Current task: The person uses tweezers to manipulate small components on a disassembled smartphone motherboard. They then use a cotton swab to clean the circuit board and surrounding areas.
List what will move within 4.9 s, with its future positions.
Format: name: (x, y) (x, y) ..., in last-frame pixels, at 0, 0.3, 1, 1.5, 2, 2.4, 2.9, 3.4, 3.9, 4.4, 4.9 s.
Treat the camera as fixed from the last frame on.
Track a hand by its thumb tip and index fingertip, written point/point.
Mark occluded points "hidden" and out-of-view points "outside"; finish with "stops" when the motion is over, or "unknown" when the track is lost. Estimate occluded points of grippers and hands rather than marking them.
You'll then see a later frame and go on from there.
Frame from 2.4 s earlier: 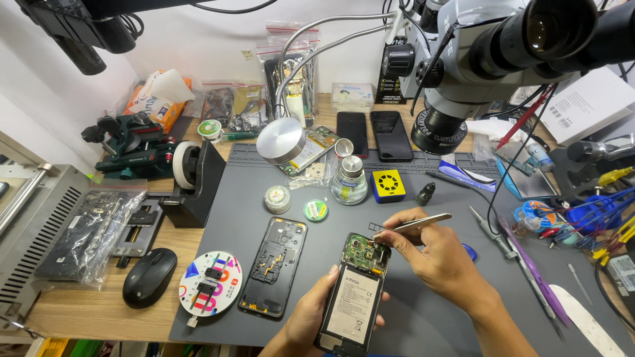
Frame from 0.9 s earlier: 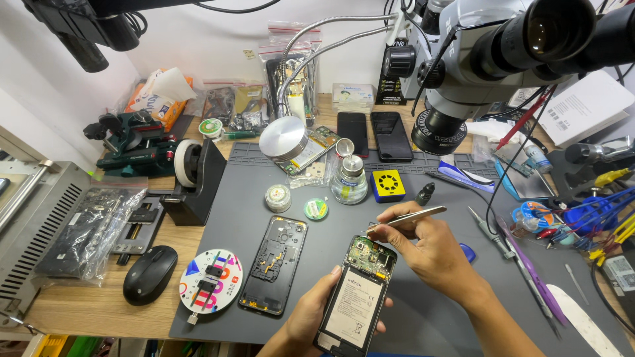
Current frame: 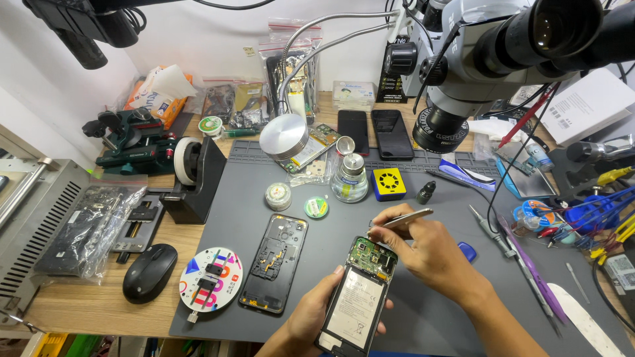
opened smartphone with battery and green motherboard: (358, 297) (359, 298) (359, 298) (360, 304) (342, 240) (323, 236) (321, 235) (312, 232) (315, 234) stops
curved metal tweezers: (403, 220) (408, 209) (413, 208) (389, 217) (423, 209) (420, 222) (418, 230) (410, 237) (408, 238) (403, 242) (405, 234)
left hand: (343, 272)/(387, 284) (346, 275)/(389, 287) (345, 274)/(389, 286) (344, 270)/(386, 296) (321, 244)/(336, 228) (321, 240)/(322, 226) (321, 239)/(334, 222) (316, 239)/(321, 219) (321, 242)/(330, 224) (327, 243)/(336, 230) (327, 243)/(339, 232)
right hand: (378, 240)/(377, 233) (385, 229)/(384, 224) (391, 226)/(389, 223) (382, 224)/(372, 224) (413, 212)/(404, 206) (398, 230)/(397, 225) (394, 238)/(394, 233) (387, 246)/(388, 238) (384, 249)/(383, 239) stops

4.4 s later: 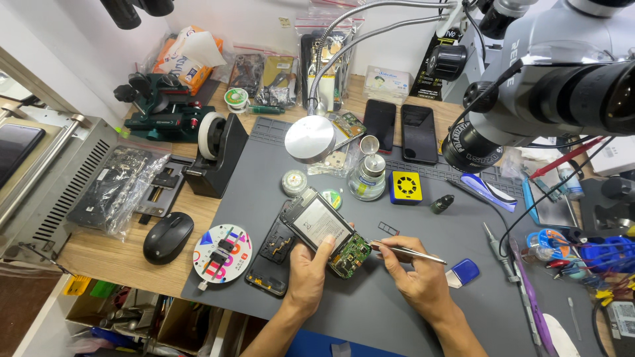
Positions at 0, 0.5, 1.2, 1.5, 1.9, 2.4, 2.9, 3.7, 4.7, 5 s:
curved metal tweezers: (409, 252) (412, 245) (431, 239) (417, 243) (411, 250) stops
left hand: (334, 241)/(345, 229) (335, 242)/(348, 231) (328, 240)/(332, 217) (325, 239)/(334, 221) (323, 240)/(325, 249) (326, 239)/(335, 221) (325, 239)/(333, 220) (323, 238)/(333, 222) (324, 241)/(338, 256) (322, 240)/(337, 235)
right hand: (385, 260)/(386, 248) (386, 257)/(388, 249) (411, 242)/(401, 238) (398, 249)/(391, 242) (394, 255)/(385, 249) (395, 253)/(386, 248) stops

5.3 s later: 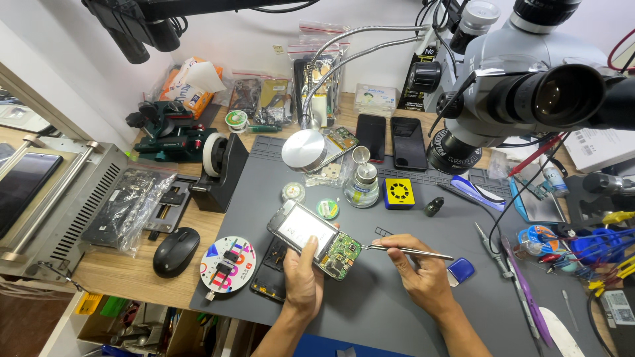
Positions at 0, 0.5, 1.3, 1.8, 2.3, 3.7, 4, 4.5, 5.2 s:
opened smartphone with battery and green motherboard: (315, 238) (316, 239) (316, 243) (324, 246) stops
curved metal tweezers: (409, 251) (409, 253) (406, 249) (410, 246) (390, 286) (407, 256) (403, 269) (391, 273) (385, 273)
left hand: (315, 243)/(318, 222) (316, 243)/(319, 223) (325, 248)/(346, 247) (336, 261)/(352, 248) (326, 255)/(351, 248) (346, 249)/(337, 231) (341, 248)/(331, 228) (341, 252)/(330, 227) (345, 256)/(335, 230)
right hand: (392, 255)/(380, 251) (393, 258)/(384, 254) (391, 257)/(381, 256) (398, 249)/(387, 253) (364, 267)/(360, 254) (377, 242)/(371, 239) (378, 249)/(374, 245) (369, 253)/(367, 245) (367, 254)/(370, 247)

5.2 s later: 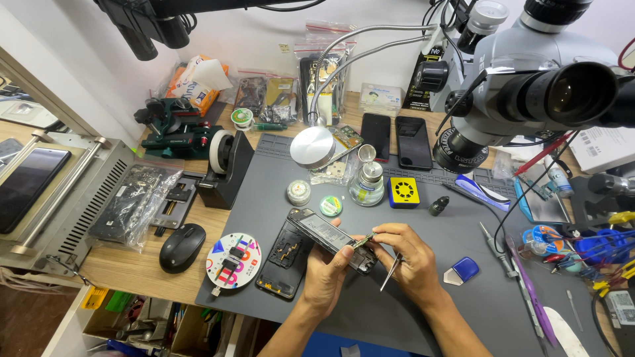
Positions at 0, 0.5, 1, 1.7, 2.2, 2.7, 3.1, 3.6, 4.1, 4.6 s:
opened smartphone with battery and green motherboard: (331, 240) (332, 240) (332, 240) (331, 239) (329, 239) (334, 241) (343, 246) (345, 235) (348, 212) (337, 205)
curved metal tweezers: (391, 271) (391, 271) (393, 273) (409, 273) (431, 276) (457, 250) (469, 255) (469, 255) (469, 255) hidden
tiny phone camera module: hidden hidden hidden (381, 243) (410, 262) (408, 267) (408, 267) (408, 255) (401, 202) (361, 183)
left hand: (351, 253)/(340, 228) (353, 255)/(342, 228) (351, 254)/(341, 228) (346, 250)/(339, 228) (344, 251)/(337, 229) (338, 253)/(347, 230) (332, 251)/(361, 236) (320, 231)/(349, 232) (320, 215)/(365, 208) (310, 211)/(354, 197)
right hand: (373, 251)/(376, 245) (374, 251)/(377, 246) (375, 253)/(378, 248) (384, 253)/(387, 253) (414, 268)/(413, 260) (453, 266)/(453, 254) (421, 275)/(414, 264) (414, 264)/(408, 265) (407, 209)/(401, 206) (367, 197)/(365, 181)

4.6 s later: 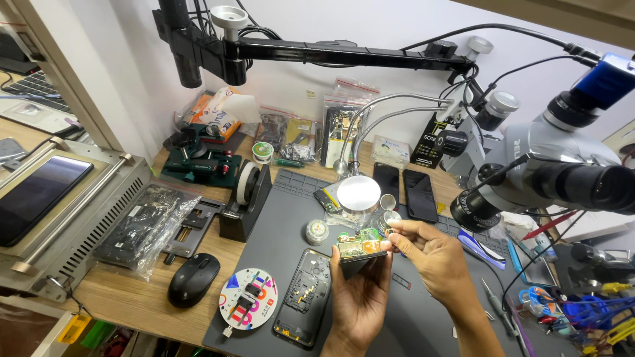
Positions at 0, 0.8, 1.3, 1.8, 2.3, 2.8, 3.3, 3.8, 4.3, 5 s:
opened smartphone with battery and green motherboard: (360, 250) (359, 248) (358, 247) (359, 251) (360, 252) (363, 254) (364, 256) (376, 262) (379, 284) (388, 320)
tiny phone camera module: (386, 231) (373, 222) (370, 224) (368, 224) (371, 227) (376, 229) (378, 230) (418, 268) hidden hidden
left hand: (335, 254)/(376, 244) (332, 254)/(365, 239) (332, 254)/(369, 241) (333, 255)/(370, 242) (334, 255)/(374, 243) (336, 256)/(374, 244) (338, 256)/(375, 244) (347, 261)/(390, 261) (405, 310)/(382, 258) (439, 354)/(396, 289)
right hand: (393, 246)/(390, 230) (379, 237)/(376, 227) (379, 237)/(374, 228) (379, 242)/(376, 235) (380, 243)/(376, 233) (384, 243)/(379, 233) (387, 244)/(381, 233) (426, 283)/(419, 271) (420, 325)/(415, 321) (419, 325)/(411, 315)

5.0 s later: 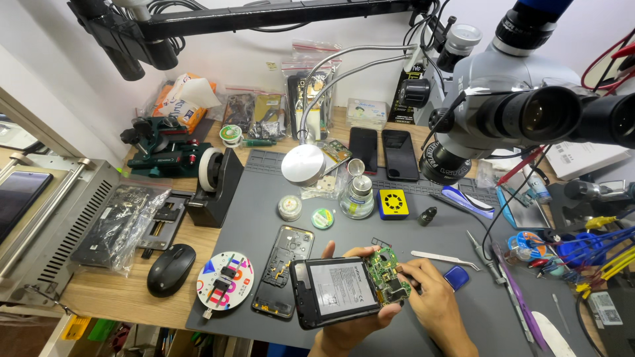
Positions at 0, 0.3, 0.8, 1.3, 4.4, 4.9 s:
opened smartphone with battery and green motherboard: (349, 288) (352, 284) (329, 268) (315, 263) hidden hidden
left hand: (399, 315)/(359, 255) (397, 312)/(340, 247) (365, 292)/(323, 243) (330, 281)/(318, 246) unknown
right hand: (404, 285)/(397, 277) (408, 289)/(397, 276) (398, 283)/(393, 272) (407, 280)/(401, 271) (355, 127)/(358, 125) (360, 121)/(359, 122)

